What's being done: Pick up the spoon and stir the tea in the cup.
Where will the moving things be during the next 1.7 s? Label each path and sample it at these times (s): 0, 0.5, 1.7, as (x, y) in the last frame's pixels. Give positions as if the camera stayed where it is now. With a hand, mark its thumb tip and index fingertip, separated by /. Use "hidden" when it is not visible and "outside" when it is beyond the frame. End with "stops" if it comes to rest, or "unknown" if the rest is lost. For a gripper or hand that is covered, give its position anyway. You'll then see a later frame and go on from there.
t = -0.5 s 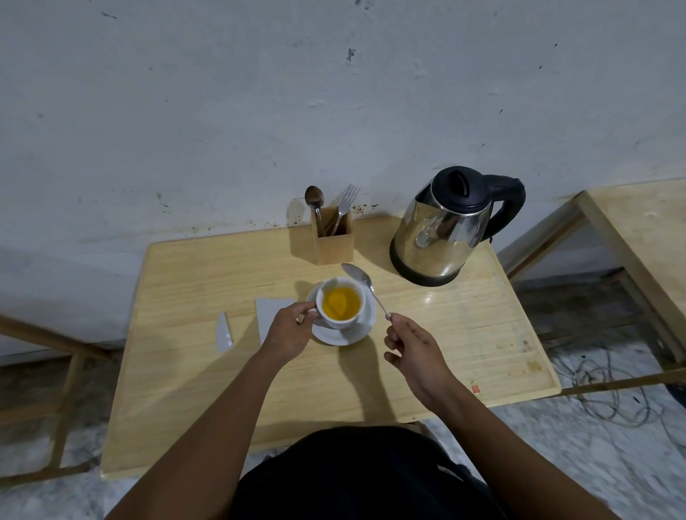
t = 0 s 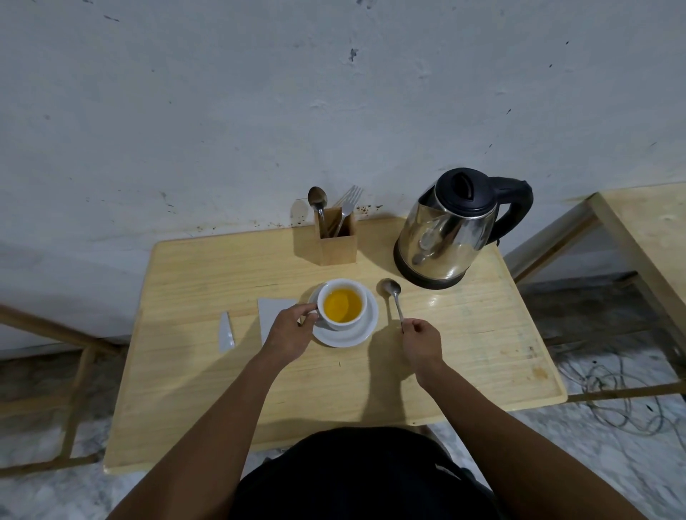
metal spoon: (398, 306) (394, 314) (395, 323)
left hand: (315, 313)/(321, 306) (316, 312)/(321, 307) (315, 272)/(316, 268)
right hand: (408, 323)/(400, 324) (403, 323)/(403, 333) (379, 272)/(383, 261)

